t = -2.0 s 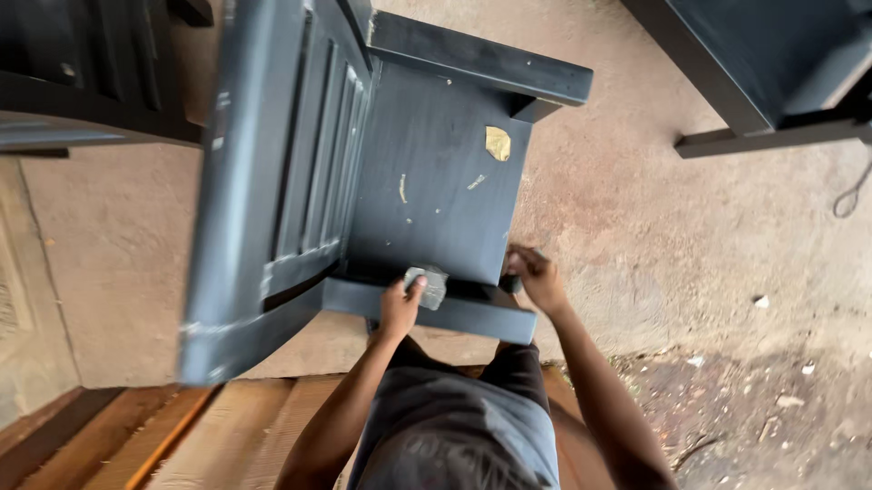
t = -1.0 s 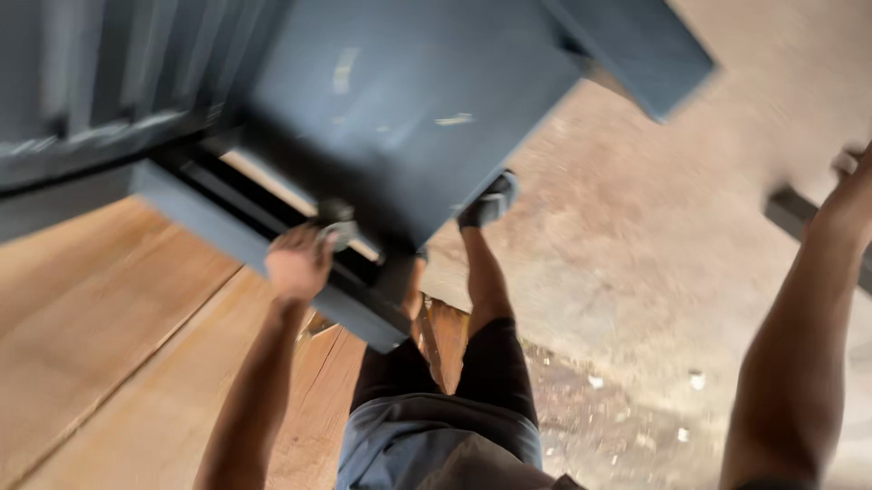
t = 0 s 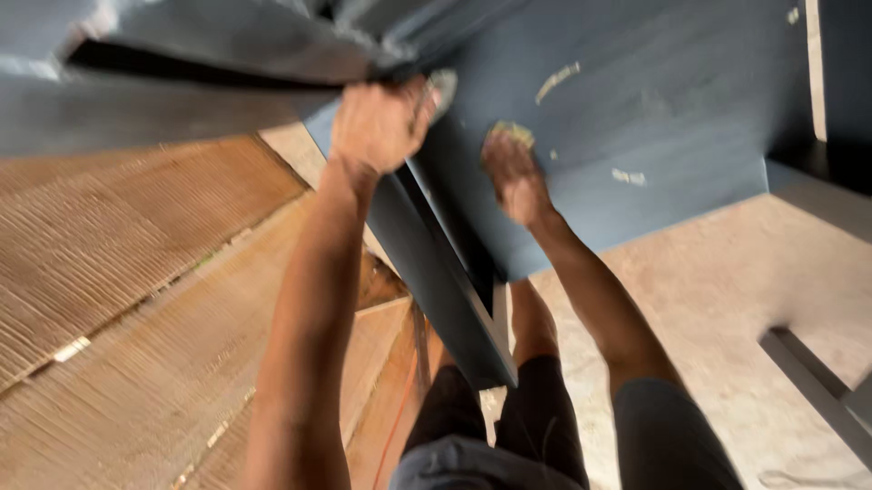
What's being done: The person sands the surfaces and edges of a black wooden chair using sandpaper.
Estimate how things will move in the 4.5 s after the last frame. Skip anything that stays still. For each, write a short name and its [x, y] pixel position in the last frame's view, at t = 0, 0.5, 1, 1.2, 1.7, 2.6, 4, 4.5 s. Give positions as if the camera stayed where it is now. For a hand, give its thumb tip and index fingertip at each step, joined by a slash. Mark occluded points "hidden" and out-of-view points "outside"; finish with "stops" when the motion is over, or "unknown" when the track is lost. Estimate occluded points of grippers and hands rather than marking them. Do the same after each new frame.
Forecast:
folded sandpaper, grey with yellow backing: [440, 93] [444, 85] [453, 96] [452, 63] [462, 81] [454, 82] [448, 73] [435, 72]
folded sandpaper, grey with yellow backing: [511, 136] [597, 64] [530, 106] [565, 87] [566, 86] [567, 85] [653, 169] [581, 183]
left hand: [438, 90]/[421, 89] [439, 89]/[424, 88] [446, 91]/[430, 97] [440, 89]/[431, 80] [444, 101]/[433, 97] [442, 101]/[433, 102] [440, 80]/[429, 73] [434, 80]/[421, 80]
right hand: [522, 154]/[516, 126] [549, 108]/[555, 76] [533, 122]/[535, 100] [544, 115]/[553, 94] [587, 95]/[603, 73] [552, 115]/[563, 89] [629, 179]/[653, 163] [550, 210]/[565, 191]

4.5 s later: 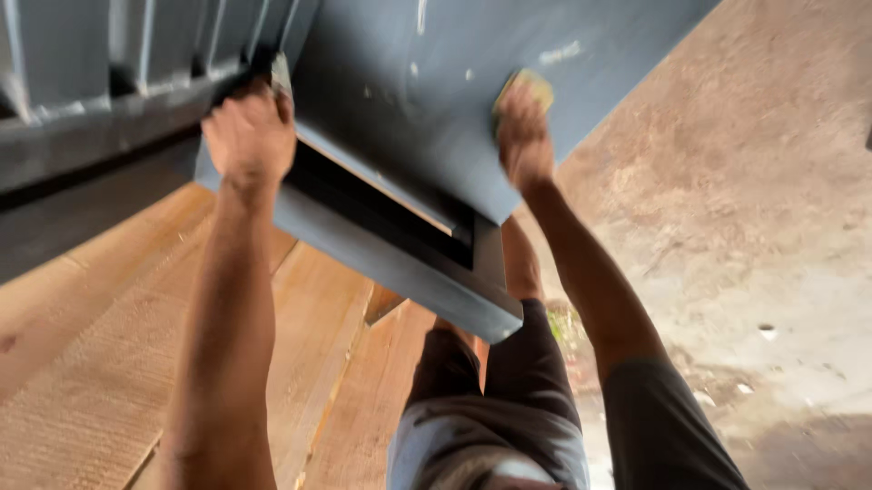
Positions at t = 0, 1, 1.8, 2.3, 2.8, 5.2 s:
folded sandpaper, grey with yellow backing: [281, 76] [460, 11] [463, 19] [462, 8] [456, 1] [448, 6]
folded sandpaper, grey with yellow backing: [525, 93] [581, 5] [522, 121] [543, 150] [563, 154] [574, 74]
left hand: [283, 84]/[275, 90] [465, 65]/[464, 20] [485, 46]/[481, 2] [475, 42]/outside [468, 16]/[475, 3] [467, 32]/outside
right hand: [508, 136]/[512, 110] [543, 34]/[556, 2] [511, 107]/[519, 76] [537, 152]/[545, 122] [552, 157]/[567, 132] [599, 57]/[601, 16]

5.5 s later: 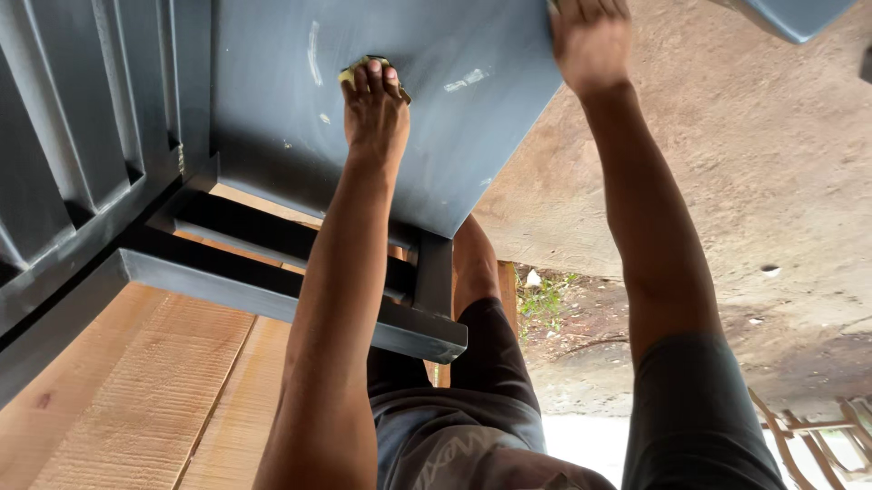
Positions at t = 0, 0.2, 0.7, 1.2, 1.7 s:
folded sandpaper, grey with yellow backing: [372, 75] [373, 86] [378, 75] [385, 78] [393, 86]
folded sandpaper, grey with yellow backing: [559, 7] [668, 51] [505, 26] [480, 69] [503, 68]
left hand: [393, 113]/[383, 73] [393, 112]/[386, 71] [400, 113]/[389, 73] [404, 117]/[394, 81] [418, 125]/[408, 71]
right hand: [574, 12]/outside [644, 70]/[653, 39] [491, 46]/[501, 7] [476, 95]/[481, 63] [497, 79]/[488, 51]

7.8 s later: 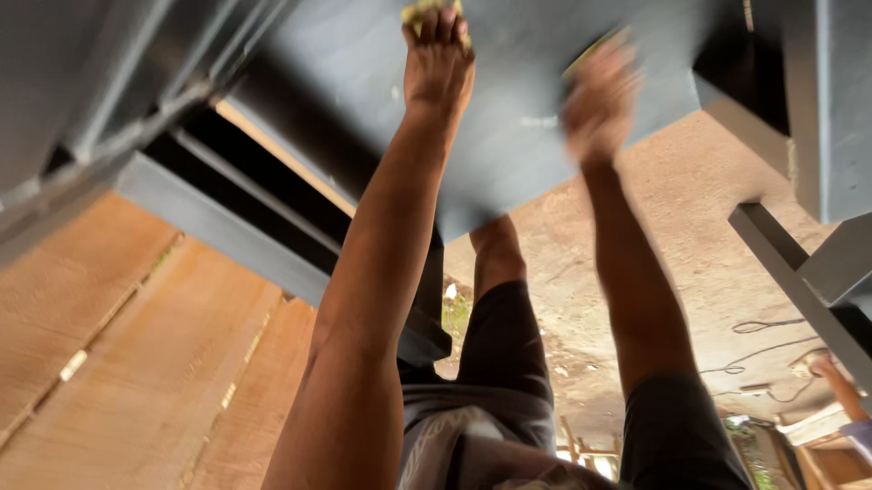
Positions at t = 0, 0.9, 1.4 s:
folded sandpaper, grey with yellow backing: [435, 19] [229, 145] [226, 124]
folded sandpaper, grey with yellow backing: [598, 53] [486, 158] [410, 128]
left hand: [449, 69]/[453, 16] [284, 186]/[237, 154] [296, 183]/[248, 138]
right hand: [587, 90]/[565, 78] [484, 171]/[489, 159] [426, 144]/[435, 132]

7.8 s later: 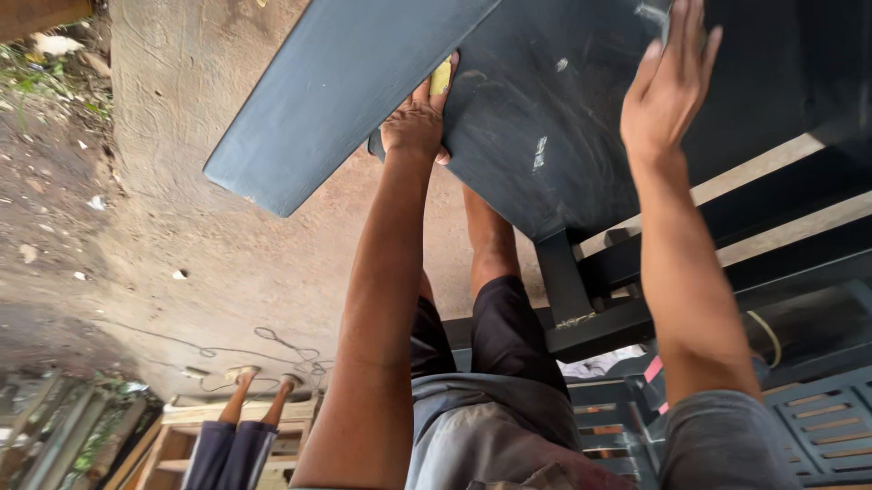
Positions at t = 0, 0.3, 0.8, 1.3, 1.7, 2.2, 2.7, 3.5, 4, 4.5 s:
folded sandpaper, grey with yellow backing: [440, 78] [450, 83] hidden hidden hidden [458, 79] [453, 72] [452, 87] hidden hidden
folded sandpaper, grey with yellow backing: hidden hidden hidden hidden hidden outside [640, 16] [640, 41] [594, 7] hidden
left hand: [444, 171]/[448, 60] [452, 162]/[452, 62] [455, 164]/[450, 68] [459, 148]/[456, 68] [461, 153]/[454, 70] [457, 160]/[459, 52] [459, 169]/[464, 56] [458, 170]/[457, 62] [463, 162]/[465, 74] [463, 199]/[455, 155]
right hand: [658, 40]/[679, 5] outside outside unknown

